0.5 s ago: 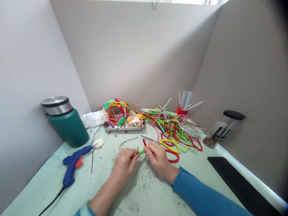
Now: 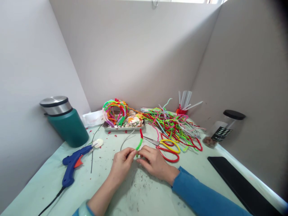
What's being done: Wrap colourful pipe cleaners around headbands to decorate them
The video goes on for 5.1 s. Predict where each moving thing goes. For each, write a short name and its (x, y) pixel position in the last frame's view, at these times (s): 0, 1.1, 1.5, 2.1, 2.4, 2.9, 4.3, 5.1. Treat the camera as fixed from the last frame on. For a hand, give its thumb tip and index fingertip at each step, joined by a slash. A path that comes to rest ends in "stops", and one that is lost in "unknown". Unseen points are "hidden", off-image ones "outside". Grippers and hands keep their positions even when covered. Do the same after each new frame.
thin headband wrapped with red and green pipe cleaners: (140, 145) (141, 154) (143, 157) (139, 146) (138, 145) (139, 145) (136, 144) (136, 144)
left hand: (136, 151)/(137, 157) (137, 156)/(140, 159) (140, 159)/(142, 160) (136, 151)/(135, 160) (136, 151)/(135, 160) (136, 151)/(137, 156) (134, 149)/(134, 154) (134, 149)/(134, 155)
right hand: (139, 160)/(138, 158) (144, 151)/(142, 153) (142, 151)/(141, 153) (142, 153)/(141, 157) (139, 156)/(138, 159) (139, 153)/(139, 158) (142, 153)/(138, 155) (141, 155)/(139, 160)

